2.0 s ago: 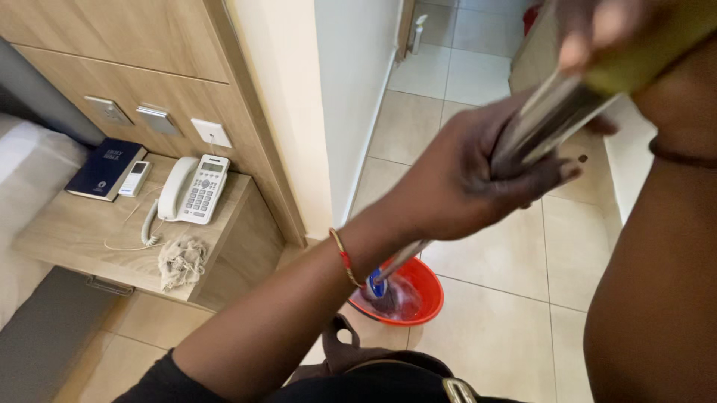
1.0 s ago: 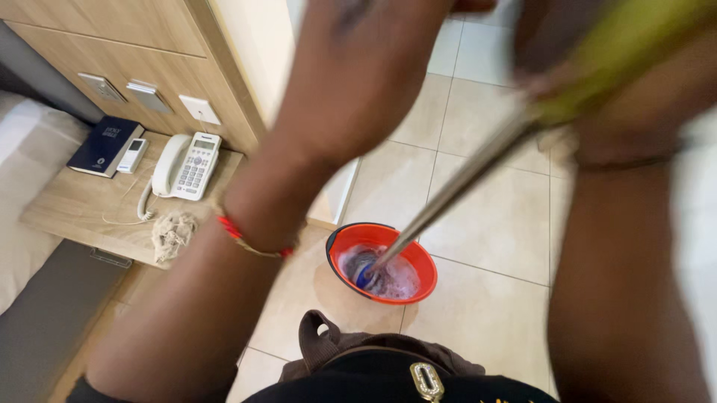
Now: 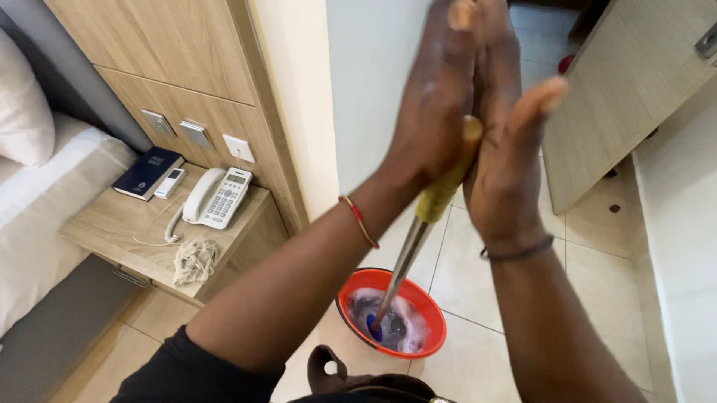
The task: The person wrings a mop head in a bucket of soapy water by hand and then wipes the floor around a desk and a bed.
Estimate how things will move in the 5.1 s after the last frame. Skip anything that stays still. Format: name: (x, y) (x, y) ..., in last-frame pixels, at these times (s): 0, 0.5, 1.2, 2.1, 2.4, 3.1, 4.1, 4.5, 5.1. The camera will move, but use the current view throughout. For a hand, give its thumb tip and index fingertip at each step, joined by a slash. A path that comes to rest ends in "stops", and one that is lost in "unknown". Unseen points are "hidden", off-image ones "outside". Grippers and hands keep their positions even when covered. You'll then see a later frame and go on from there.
string mop with metal handle and yellow grip: (410, 249) (403, 239) (385, 243) (377, 236) (375, 253) (389, 221) (395, 217) (385, 240) (402, 245)
left hand: (471, 28)/outside (460, 54)/outside (405, 44)/(404, 12) (412, 71)/(400, 44) (410, 54)/(411, 29) outside outside (399, 131)/(413, 114) (424, 149)/(418, 115)
right hand: (544, 87)/(510, 21) (529, 86)/outside (471, 98)/(442, 30) (459, 60)/(421, 30) (475, 51)/(431, 19) (490, 62)/outside (461, 64)/outside (416, 125)/(408, 119) (435, 135)/(408, 137)

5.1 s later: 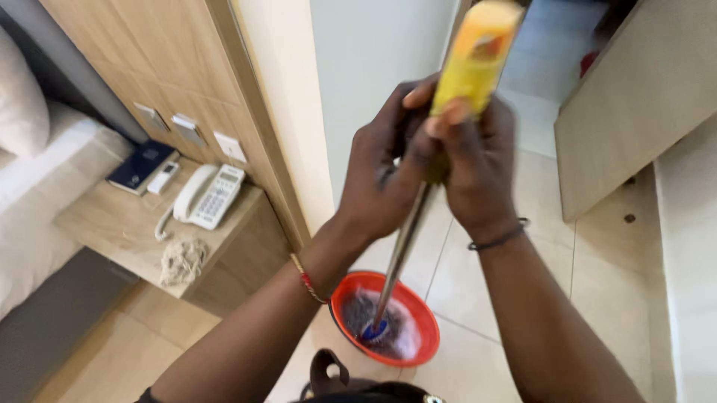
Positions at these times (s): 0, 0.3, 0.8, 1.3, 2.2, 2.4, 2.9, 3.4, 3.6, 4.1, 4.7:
string mop with metal handle and yellow grip: (409, 229) (388, 231) (314, 275) (259, 387) (387, 402) outside outside (441, 398) (433, 399) (442, 390) (452, 393)
left hand: (440, 120)/(436, 84) (403, 221)/(388, 190) (389, 295)/(384, 287) (352, 365)/(343, 354) outside outside (408, 339)/(436, 353) (408, 330)/(432, 327) (410, 338)/(436, 338) (407, 340)/(429, 341) (430, 343)/(412, 343)
right hand: (454, 103)/(423, 108) (402, 130)/(381, 124) (238, 228)/(237, 191) (264, 388)/(271, 369) (416, 351)/(410, 365) (414, 363)/(403, 378) outside (423, 324)/(417, 314) (404, 317)/(401, 313) (399, 304)/(401, 307) (401, 305)/(402, 303)

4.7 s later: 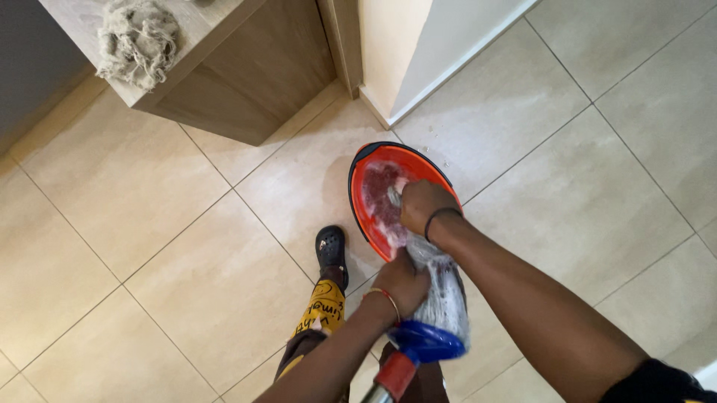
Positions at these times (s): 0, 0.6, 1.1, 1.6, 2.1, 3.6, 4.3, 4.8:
string mop with metal handle and yellow grip: (431, 319) (404, 294) (398, 296) (431, 297) (438, 290) (422, 243) (441, 279) (445, 300)
left hand: (427, 264)/(405, 253) (389, 244)/(424, 251) (384, 247)/(412, 242) (445, 248)/(397, 195) (467, 237)/(412, 194) (423, 172)/(463, 187) (473, 223)/(429, 175) (480, 249)/(430, 219)
right hand: (407, 208)/(410, 204) (456, 169)/(428, 159) (485, 174)/(465, 162) (429, 169)/(423, 175) (411, 182)/(413, 188) (536, 124)/(517, 99) (434, 160)/(422, 163) (419, 196)/(423, 203)

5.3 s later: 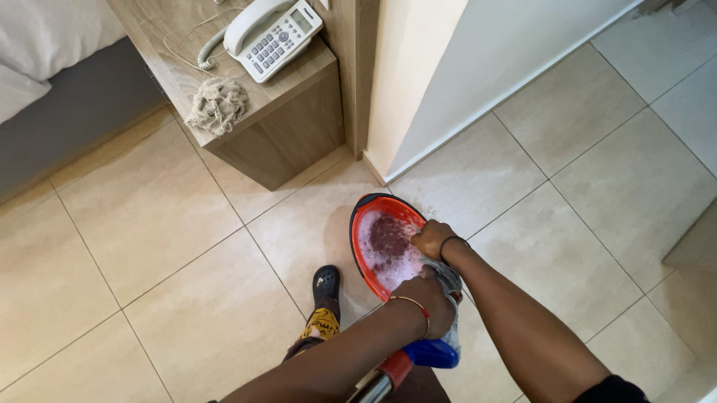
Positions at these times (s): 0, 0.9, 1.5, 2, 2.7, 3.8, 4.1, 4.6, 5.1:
string mop with metal handle and yellow grip: (431, 341) (375, 313) (379, 280) (185, 186) outside outside outside outside outside
left hand: (458, 296)/(425, 279) (408, 262)/(414, 260) (414, 241)/(400, 217) (254, 300)/(271, 273) outside outside outside outside outside
right hand: (412, 239)/(424, 240) (405, 281)/(399, 265) (335, 302)/(332, 278) (300, 265)/(312, 263) (20, 389)/(26, 383) outside outside outside unknown

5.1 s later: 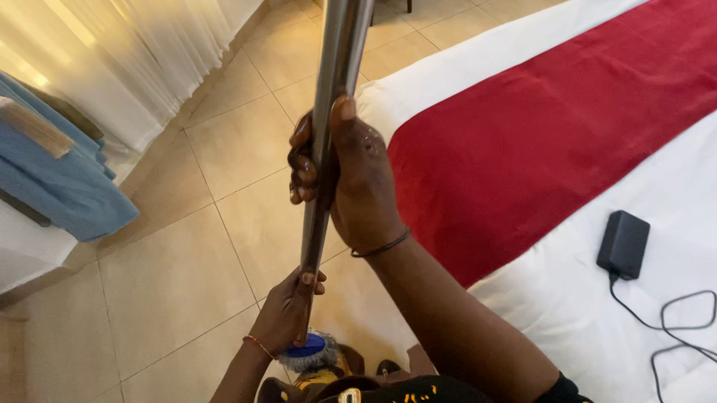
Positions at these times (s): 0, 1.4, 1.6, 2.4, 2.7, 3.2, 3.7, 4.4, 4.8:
string mop with metal handle and yellow grip: (320, 196) outside outside outside outside outside outside outside outside
left hand: (303, 266)/(323, 278) (236, 1)/(251, 13) outside outside outside outside outside outside outside
right hand: (351, 104)/(299, 144) outside/(231, 5) outside outside outside outside outside outside outside

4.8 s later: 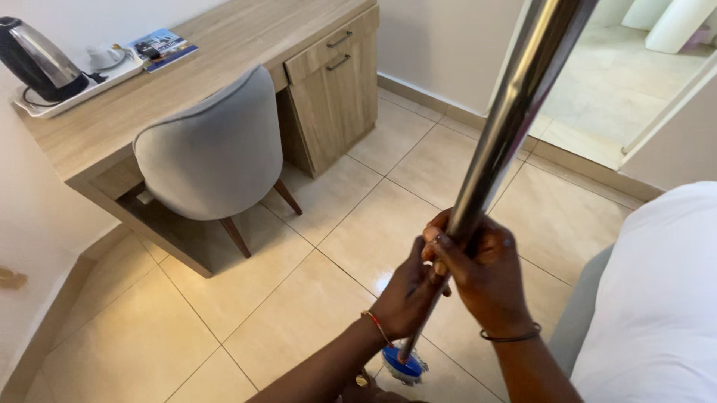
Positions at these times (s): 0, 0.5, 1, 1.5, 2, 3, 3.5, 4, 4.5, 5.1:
string mop with metal handle and yellow grip: (465, 218) (475, 127) (418, 64) (367, 115) (427, 153) (479, 188) (378, 200) (345, 206) (414, 164) (440, 166)
left hand: (446, 266)/(450, 242) (455, 199)/(449, 211) (412, 125)/(400, 112) (322, 55)/(333, 58) (460, 91)/(461, 114) (438, 157)/(452, 164) (411, 138)/(416, 149) (314, 122)/(329, 136) (406, 135)/(416, 144) (419, 121)/(429, 130)
right hand: (431, 232)/(432, 229) (476, 36)/(487, 23) (397, 15)/(401, 22) (329, 150)/(329, 144) (395, 194)/(401, 191) (456, 211)/(469, 217) (349, 240)/(353, 238) (325, 251)/(331, 249) (402, 193)/(403, 190) (420, 194)/(429, 196)

